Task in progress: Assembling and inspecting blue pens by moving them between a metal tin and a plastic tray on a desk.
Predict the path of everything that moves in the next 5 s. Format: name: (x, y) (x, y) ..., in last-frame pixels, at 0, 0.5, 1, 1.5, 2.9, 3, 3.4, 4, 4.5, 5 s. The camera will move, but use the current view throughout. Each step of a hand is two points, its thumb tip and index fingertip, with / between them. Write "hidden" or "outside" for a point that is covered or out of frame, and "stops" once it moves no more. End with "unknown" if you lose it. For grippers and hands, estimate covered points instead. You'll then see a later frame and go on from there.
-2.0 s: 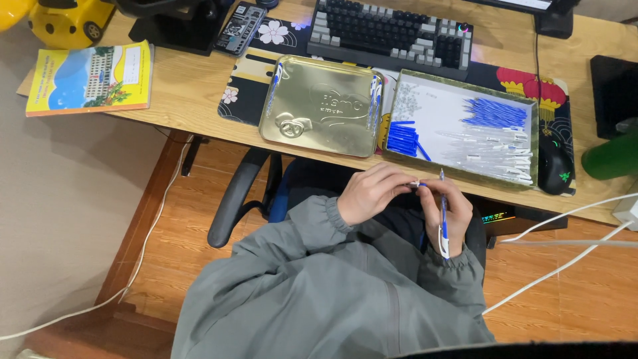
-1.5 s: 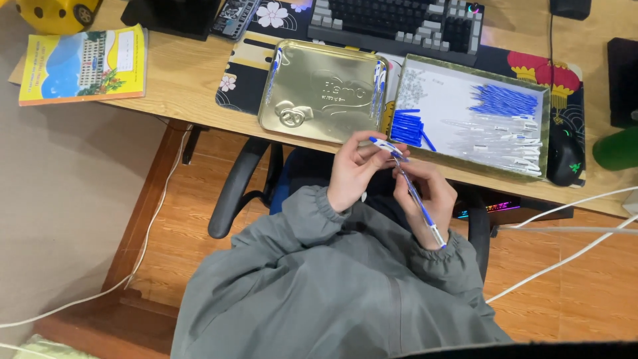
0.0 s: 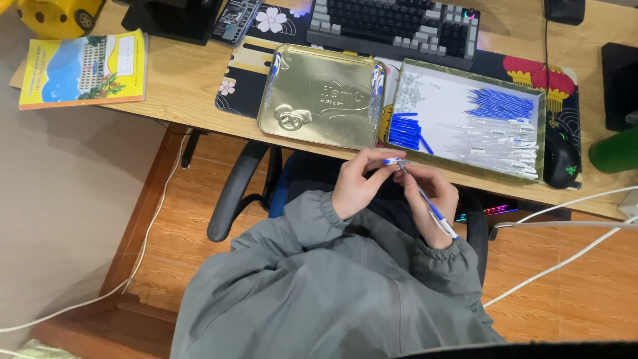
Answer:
blue and white pen: (431, 204) (442, 210) (456, 165) (431, 161) (503, 157) (552, 143) (536, 163) (524, 150) (453, 146) (443, 108)
clear pen with white clip: (396, 162) (400, 177) (389, 151) (389, 149) (507, 94) (565, 80) (520, 141) (513, 134) hidden hidden
blue pen plug: hidden (422, 181) (441, 139) (409, 136) hidden hidden hidden hidden hidden hidden
thin blue ink refill: hidden hidden hidden hidden (419, 153) (418, 158) (413, 149) (415, 148) (407, 141) (401, 122)
left hand: (396, 165)/(394, 156) (409, 179)/(412, 170) (391, 156)/(395, 145) (389, 154)/(393, 143) (402, 172)/(404, 166) (403, 172)/(405, 169) (399, 167)/(403, 160) (399, 163)/(401, 158) (394, 161)/(395, 156) (388, 154)/(388, 149)
right hand: (405, 175)/(405, 167) (420, 179)/(420, 173) (435, 140)/(439, 134) (409, 137)/(407, 134) (485, 100)/(483, 100) (535, 89)/(526, 91) (528, 142)/(528, 139) (513, 132)/(515, 128) (418, 131)/(413, 125) (428, 98)/(432, 99)

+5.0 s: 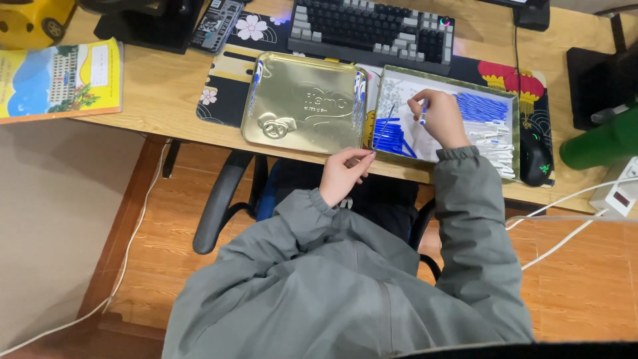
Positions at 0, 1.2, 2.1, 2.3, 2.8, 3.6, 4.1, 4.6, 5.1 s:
blue and white pen: (424, 113) (464, 115) (472, 143) (444, 177) (414, 205) (447, 218) (436, 212) (426, 211) (423, 208)
clear pen with white clip: (254, 87) (254, 87) (313, 94) (407, 156) (392, 183) (381, 168) (384, 168) (379, 166) (377, 164)
thin blue ink refill: (384, 128) (450, 95) hidden hidden hidden hidden hidden hidden hidden
left hand: (373, 159)/(373, 154) (297, 106)/(300, 102) (294, 109)/(302, 98) (375, 162)/(382, 154) (394, 190)/(403, 181) (372, 160)/(374, 141) (382, 172)/(383, 153) stops
right hand: (409, 103)/(412, 104) (454, 103)/(453, 98) (468, 113)/(461, 109) (423, 156)/(425, 138) (395, 188)/(394, 175) (441, 188)/(420, 170) (407, 183)/(408, 175) (394, 179)/(395, 172) (394, 177)/(393, 169)

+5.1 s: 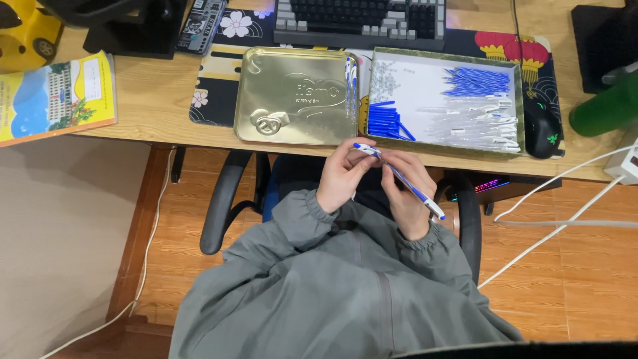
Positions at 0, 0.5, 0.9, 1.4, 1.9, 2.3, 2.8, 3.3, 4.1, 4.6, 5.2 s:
blue and white pen: (416, 191) (416, 193) (410, 191) (455, 191) (400, 149) (395, 150) (399, 158) (391, 177) (418, 160) (450, 146) (519, 129)
clear pen with white clip: (369, 151) (374, 151) (371, 170) (379, 161) (357, 141) (363, 137) (363, 156) (369, 161) (399, 127) (426, 100) (500, 97)
blue pen plug: hidden hidden (397, 163) (439, 158) (385, 132) (377, 131) hidden hidden hidden hidden hidden
thin blue ink refill: hidden hidden hidden hidden hidden hidden hidden hidden (374, 147) (390, 142) (387, 129)
left hand: (374, 157)/(374, 140) (378, 156)/(377, 138) (385, 170)/(388, 155) (382, 164)/(387, 155) (357, 141)/(358, 129) (362, 145)/(363, 134) (361, 147)/(355, 114) (360, 145)/(360, 127) (371, 153)/(374, 145) (379, 161)/(379, 151) (378, 155)/(379, 149)
right hand: (384, 162)/(381, 155) (383, 163)/(382, 152) (391, 162)/(391, 154) (443, 157)/(441, 153) (384, 134)/(386, 127) (378, 133)/(377, 128) (382, 137)/(376, 131) (370, 156)/(366, 149) (392, 130)/(395, 126) (419, 103)/(425, 97) (502, 104)/(505, 97)

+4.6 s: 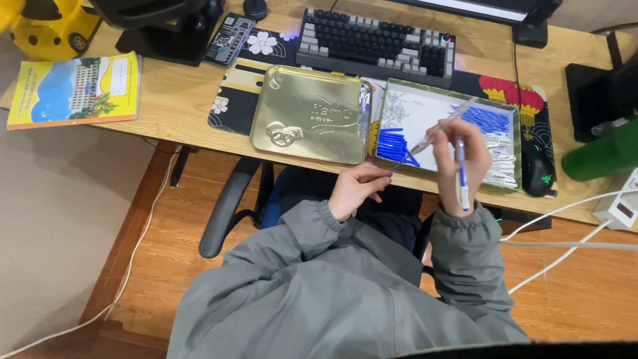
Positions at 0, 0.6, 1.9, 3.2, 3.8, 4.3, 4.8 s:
blue and white pen: (462, 170) (521, 163) (454, 141) (436, 140) (476, 133) (460, 173) (476, 205)
clear pen with white clip: (443, 126) (505, 132) (503, 161) stops
thin blue ink refill: (401, 163) (399, 150) (398, 146) (412, 118) (476, 113) hidden hidden
left hand: (390, 180)/(390, 170) (388, 174)/(389, 169) (382, 171)/(381, 165) (368, 154)/(372, 140) (367, 160)/(372, 159) (372, 148)/(364, 122) (370, 136)/(370, 128)
right hand: (435, 128)/(441, 123) (507, 139)/(510, 133) (425, 107)/(418, 114) (411, 118)/(407, 115) (477, 117)/(470, 110) (441, 154)/(435, 149) (461, 180)/(453, 175)

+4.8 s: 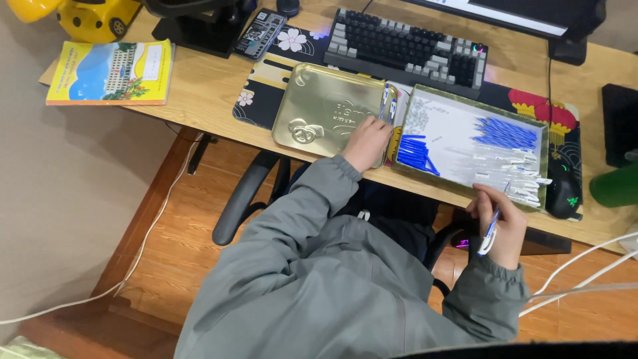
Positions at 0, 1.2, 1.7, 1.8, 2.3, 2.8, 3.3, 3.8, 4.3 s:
blue and white pen: (493, 221) (447, 225) (454, 232) (452, 229) (452, 237) (445, 235) (457, 245) (432, 236) (469, 243)
clear pen with white clip: (384, 104) (422, 204) (421, 190) (417, 195) (419, 190) (414, 188) (414, 193) (411, 201) (415, 211)
blue pen plug: hidden hidden hidden hidden hidden hidden hidden (419, 203) (457, 208)
left hand: (390, 141)/(391, 133) (423, 205)/(430, 201) (420, 199)/(425, 182) (420, 195)/(424, 178) (421, 194)/(420, 183) (418, 193)/(417, 182) (417, 195)/(418, 182) (420, 207)/(419, 201) (422, 214)/(423, 212)
right hand: (481, 194)/(473, 188) (433, 202)/(430, 186) (445, 201)/(455, 181) (440, 201)/(449, 186) (425, 202)/(427, 195) (420, 202)/(422, 196) (447, 207)/(440, 194) (413, 202)/(418, 197) (453, 205)/(452, 204)

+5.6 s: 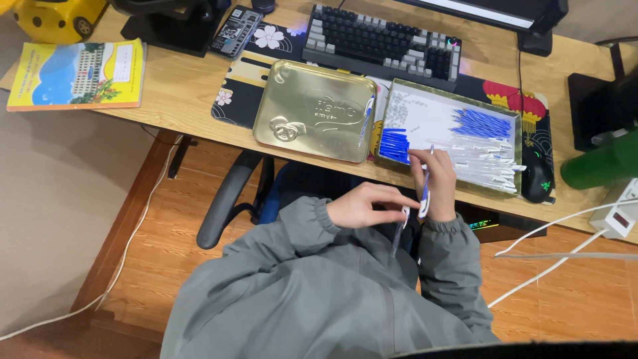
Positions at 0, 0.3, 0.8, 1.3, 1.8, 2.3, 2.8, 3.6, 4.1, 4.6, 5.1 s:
blue and white pen: (426, 184) (423, 210) (428, 204) (479, 196) (529, 192) (465, 182) (420, 124) (422, 159) (491, 144) (511, 163) (502, 167)
clear pen with white clip: (400, 231) (398, 194) (421, 163) (471, 150) (525, 148) (466, 146) (411, 107) hidden hidden hidden hidden
thin blue ink refill: hidden hidden (400, 181) (417, 180) (416, 173) (412, 167) (407, 155) (386, 142) (485, 124) hidden hidden
left hand: (404, 216)/(419, 204) (384, 167)/(394, 158) (395, 183)/(405, 178) (398, 195)/(406, 191) (397, 190)/(405, 188) (395, 185)/(401, 181) (391, 174)/(395, 172) (375, 156)/(386, 149) (384, 165)/(394, 168) (382, 161)/(392, 165) (260, 86)/(267, 83)
right hand: (412, 157)/(409, 151) (405, 182)/(405, 170) (412, 171)/(416, 170) (453, 155)/(456, 156) (504, 153)/(501, 153) (430, 152)/(434, 148) (410, 118)/(414, 117) (386, 136)/(380, 131) (498, 130)/(493, 131) (505, 155)/(504, 149) (512, 163)/(494, 151)

